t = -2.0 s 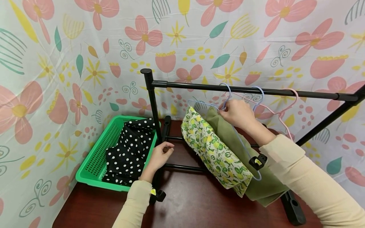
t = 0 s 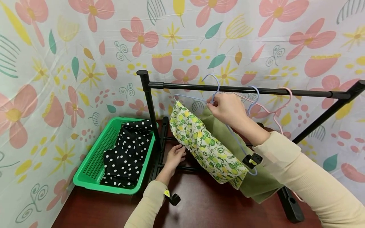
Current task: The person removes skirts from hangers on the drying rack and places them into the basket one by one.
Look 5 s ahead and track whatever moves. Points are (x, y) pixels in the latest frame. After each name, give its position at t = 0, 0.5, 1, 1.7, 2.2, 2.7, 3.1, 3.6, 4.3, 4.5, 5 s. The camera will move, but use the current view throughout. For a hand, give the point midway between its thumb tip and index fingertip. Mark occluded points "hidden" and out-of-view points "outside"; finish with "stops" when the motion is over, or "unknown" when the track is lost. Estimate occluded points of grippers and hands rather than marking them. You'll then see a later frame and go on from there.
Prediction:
lemon-print skirt: (204, 145) (202, 145) (201, 145) (197, 144) (195, 142) (195, 140) (193, 139) (191, 137) (185, 133) (183, 131) (178, 129)
left hand: (189, 145) (188, 146) (190, 149) (181, 144) (177, 138) (175, 132) (174, 126) (169, 122) (156, 120) (152, 118) (144, 115)
right hand: (216, 106) (212, 107) (215, 108) (221, 108) stops

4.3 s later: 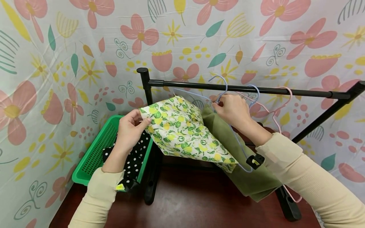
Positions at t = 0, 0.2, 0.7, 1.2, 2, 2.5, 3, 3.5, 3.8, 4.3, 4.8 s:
lemon-print skirt: (185, 132) (183, 130) (178, 127) (171, 125) (163, 121) (153, 118) (137, 128) (103, 137) (100, 137) (105, 130) (110, 136)
blue hanger: (217, 111) (216, 111) (217, 111) (217, 112) (217, 112) (217, 113) (214, 114) (216, 113) (217, 112) (224, 110) (237, 110)
left hand: (155, 118) (152, 117) (143, 113) (134, 108) (121, 97) (111, 91) (95, 88) (72, 96) (64, 95) (69, 88) (79, 99)
right hand: (224, 108) (224, 107) (223, 107) (225, 107) (224, 108) (223, 108) (219, 106) (218, 102) (221, 103) (230, 103) (244, 104)

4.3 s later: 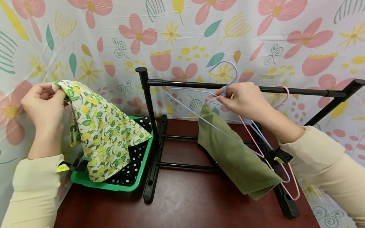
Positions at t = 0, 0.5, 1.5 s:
lemon-print skirt: (104, 130) (109, 136) (118, 145)
blue hanger: (222, 109) (235, 109) (263, 114)
left hand: (67, 87) (77, 99) (101, 131)
right hand: (228, 101) (242, 103) (271, 109)

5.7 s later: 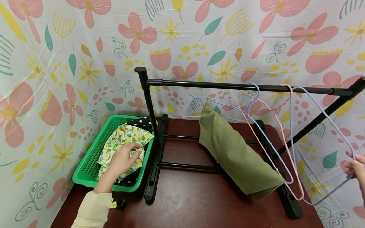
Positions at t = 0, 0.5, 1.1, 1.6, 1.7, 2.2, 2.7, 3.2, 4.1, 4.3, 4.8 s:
blue hanger: (321, 149) (314, 151) (305, 139) (301, 130) (299, 129) (297, 125) (290, 119) (284, 118) (283, 121) stops
left hand: (148, 149) (149, 149) (150, 148) (152, 146) (153, 146) (157, 143) (162, 141) (164, 141) (165, 143) stops
right hand: (356, 158) (345, 153) (336, 137) (328, 123) (328, 123) (315, 115) (306, 111) (299, 112) (292, 115) stops

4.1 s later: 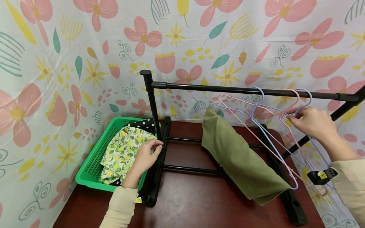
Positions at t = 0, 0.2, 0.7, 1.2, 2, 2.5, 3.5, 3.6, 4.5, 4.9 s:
left hand: (168, 145) (168, 145) (169, 146) (169, 147) (172, 147) (177, 145) (185, 145) (185, 146) (190, 148) (192, 149)
right hand: (296, 120) (296, 120) (294, 121) (300, 117) (306, 119) (286, 117) (258, 117) (257, 117) stops

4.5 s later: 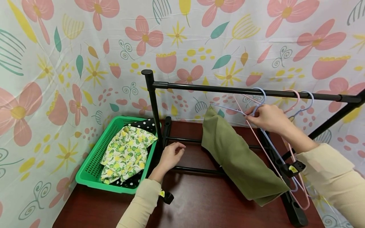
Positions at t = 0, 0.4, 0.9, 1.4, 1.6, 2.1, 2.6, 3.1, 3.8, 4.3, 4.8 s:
olive green skirt: (240, 158) (239, 157) (236, 152) (231, 144) (229, 144) (221, 145) (214, 143) (210, 141) (209, 142) (211, 143) (208, 142)
blue hanger: (253, 124) (252, 124) (248, 119) (244, 115) (241, 115) (231, 115) (225, 114) (222, 113) (223, 113) (227, 112) (232, 111)
left hand: (191, 148) (192, 149) (193, 150) (196, 151) (197, 151) (198, 149) (196, 146) (194, 143) (196, 145) (197, 147) (192, 145)
right hand: (258, 121) (258, 121) (254, 116) (245, 107) (248, 112) (232, 107) (226, 105) (221, 105) (222, 105) (231, 107) (237, 108)

